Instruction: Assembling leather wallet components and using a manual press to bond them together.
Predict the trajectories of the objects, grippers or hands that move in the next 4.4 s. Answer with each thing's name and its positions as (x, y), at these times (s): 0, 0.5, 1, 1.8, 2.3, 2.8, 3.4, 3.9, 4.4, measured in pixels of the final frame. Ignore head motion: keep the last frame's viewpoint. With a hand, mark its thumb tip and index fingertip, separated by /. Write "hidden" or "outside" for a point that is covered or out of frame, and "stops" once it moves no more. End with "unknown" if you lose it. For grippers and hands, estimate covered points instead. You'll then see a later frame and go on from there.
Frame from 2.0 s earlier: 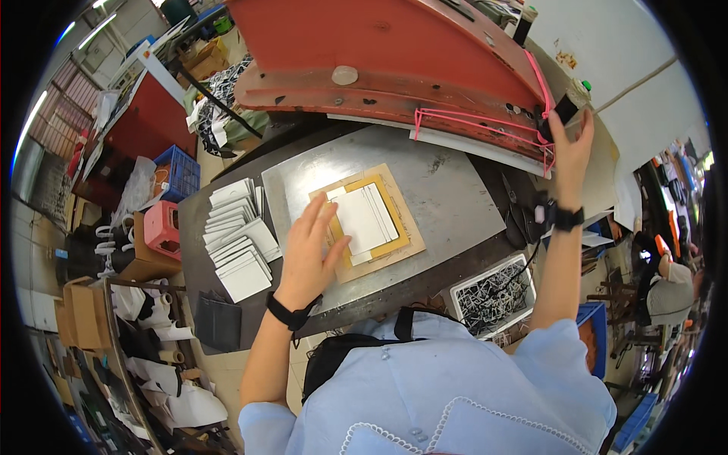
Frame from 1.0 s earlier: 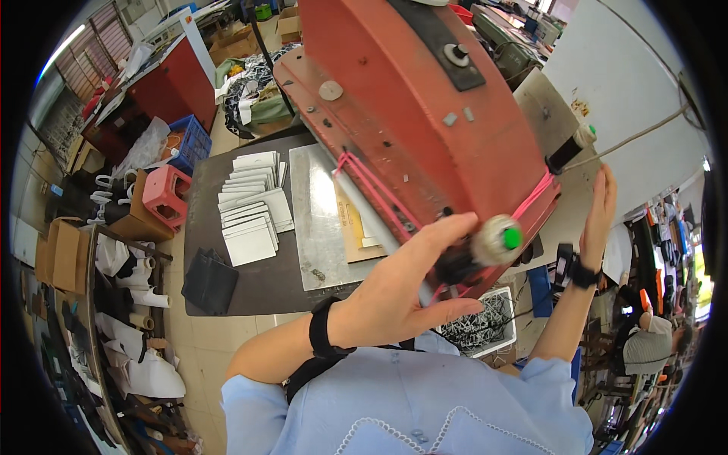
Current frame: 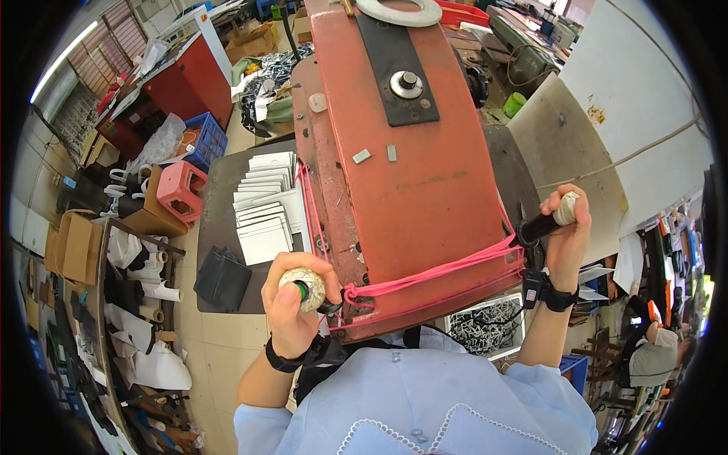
red press swing head: (409, 173) (425, 155) (449, 112) (449, 86) stops
black and white leather card holder: (393, 218) (393, 218) (393, 218) (395, 198) (400, 228) (359, 210) (403, 231) (371, 244) (227, 284)
thin black leather trim strip: hidden hidden hidden hidden (407, 192) (476, 248) hidden hidden hidden
left hand: (287, 286)/(321, 264) (434, 334)/(420, 241) (421, 280)/(425, 260) (391, 230)/(395, 213) (353, 219)/(360, 218) (346, 219)/(343, 207) (378, 227)/(381, 206) (354, 247)/(348, 221) (232, 292)/(210, 281)
right hand: (583, 197)/(562, 187) (610, 165)/(591, 147) (600, 215)/(555, 193) (429, 218)/(428, 194) (421, 211)/(418, 214) (498, 258)/(495, 250) (477, 261)/(470, 254) (401, 244)/(398, 233) (375, 271)/(369, 257)

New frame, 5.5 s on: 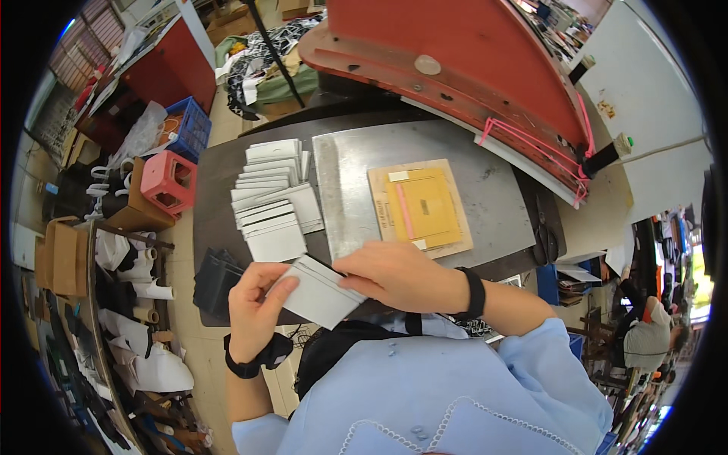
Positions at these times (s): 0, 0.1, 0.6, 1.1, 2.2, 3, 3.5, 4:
black and white leather card holder: (318, 292) (350, 293) (421, 208) (420, 208) (420, 206) (424, 203) (426, 204) (435, 207)
left hand: (292, 282)/(288, 271) (324, 279)/(322, 264) (395, 230)/(395, 207) (400, 234)/(398, 205) (398, 232)/(398, 202) (407, 236)/(412, 209) (407, 233)/(414, 208) (403, 232)/(415, 206)
right hand: (346, 291)/(336, 269) (382, 286)/(377, 272) (442, 210)/(439, 201) (438, 209)/(435, 195) (436, 218)/(435, 191) (436, 218)/(428, 207) (429, 226)/(425, 197) (449, 251)/(437, 231)

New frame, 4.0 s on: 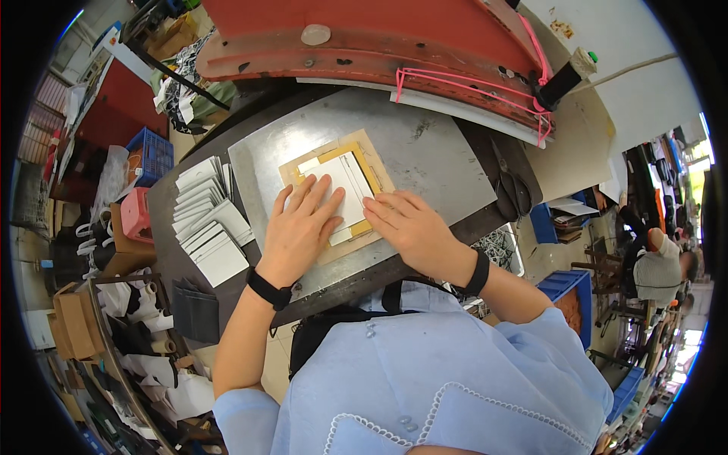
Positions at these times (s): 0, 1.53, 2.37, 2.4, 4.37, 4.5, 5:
red press swing head: (378, 36) (365, 97) (384, 82) (392, 79) (376, 25) stops
black and white leather card holder: (344, 193) hidden (304, 242) (304, 242) (323, 187) (325, 189) (326, 193)
left hand: (334, 221)/(339, 191) (451, 323)/(411, 233) (507, 315)/(506, 213) (515, 309)/(519, 203) (325, 232)/(322, 201) (321, 229)/(321, 201) (331, 226)/(318, 198)
right hand: (388, 230)/(369, 212) (617, 100)/(615, 87) (610, 64)/(595, 49) (611, 63)/(597, 48) (367, 189)/(373, 181) stops

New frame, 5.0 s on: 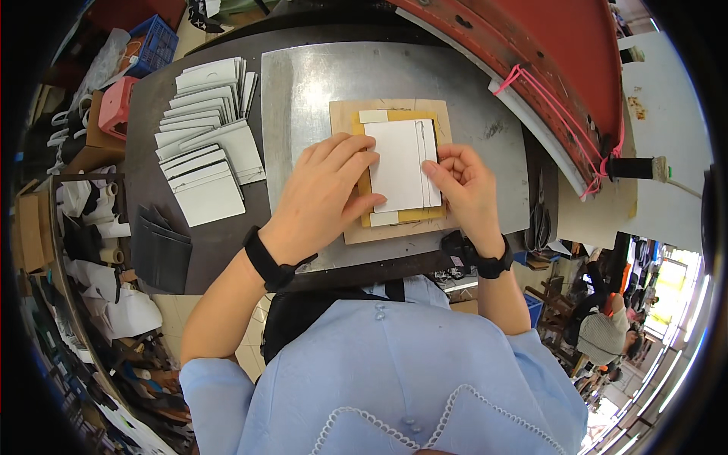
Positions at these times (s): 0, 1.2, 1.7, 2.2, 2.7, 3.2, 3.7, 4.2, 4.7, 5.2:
red press swing head: (535, 40) (535, 40) (535, 40) (503, 11) (536, 73) (507, 102) (460, 117) (448, 121) (480, 75) (502, 34)
left hand: (373, 197)/(373, 159) (374, 195)/(386, 171) (373, 193)/(389, 160) unknown
right hand: (428, 166)/(432, 156) (415, 210)/(416, 179) (579, 173)/(602, 159) (630, 147)/(638, 146) (597, 245)/(619, 220) (669, 213)/(664, 177) (651, 229)/(638, 215) (648, 230)/(630, 205) (669, 204)/(662, 179) (646, 248)/(628, 202)

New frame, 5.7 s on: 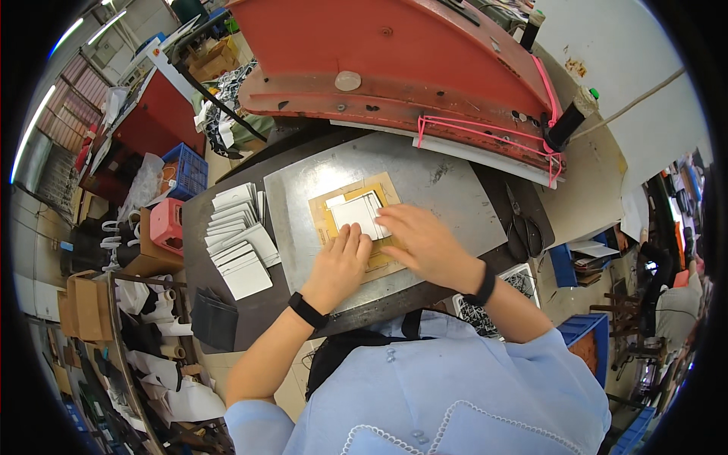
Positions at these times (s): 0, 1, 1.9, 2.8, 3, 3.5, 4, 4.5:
black and white leather card holder: (359, 218) (360, 266) (400, 259) (341, 283) (324, 290) (225, 326) (224, 313) (215, 315)
left hand: (360, 254)/(359, 237) (354, 263)/(351, 240) (351, 271)/(359, 255) (314, 288)/(310, 278) (298, 295)/(294, 280) (221, 340)/(205, 335) (240, 322)/(204, 315) (241, 320)/(215, 309)
right hand: (389, 243)/(383, 224) (486, 226)/(476, 221) (408, 279)/(413, 254) (369, 262)/(368, 255) (350, 266)/(347, 259) (300, 288)/(293, 271) (271, 277)/(250, 254) (274, 271)/(266, 252)

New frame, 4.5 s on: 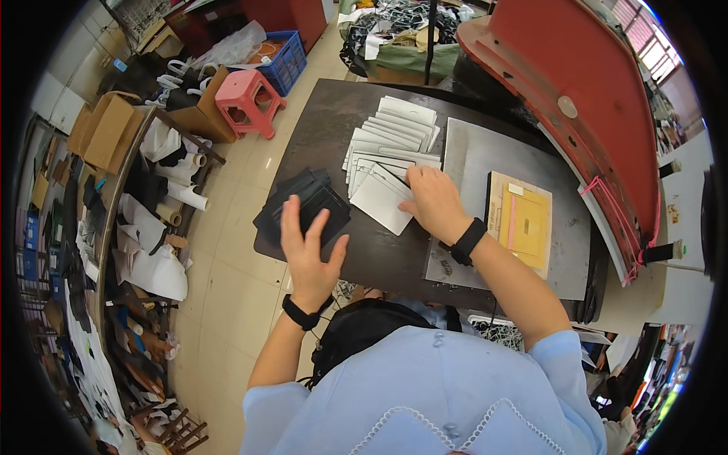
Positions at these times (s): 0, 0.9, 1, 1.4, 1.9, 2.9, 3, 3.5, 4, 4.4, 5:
black and white leather card holder: (383, 199) (512, 286) (542, 253) (523, 225) stops
left hand: (343, 238)/(325, 210) (498, 268)/(495, 251) (502, 259)/(499, 248) (490, 234)/(494, 222) (497, 242)/(509, 221) (500, 236)/(510, 210) (499, 240)/(509, 211) (495, 242)/(508, 210) (494, 243)/(507, 210) (496, 244)/(508, 213) (499, 242)/(506, 211)
right hand: (404, 207)/(411, 185) (528, 290)/(534, 272) (538, 278)/(542, 263) (535, 235)/(532, 228) (531, 235)/(531, 226) stops

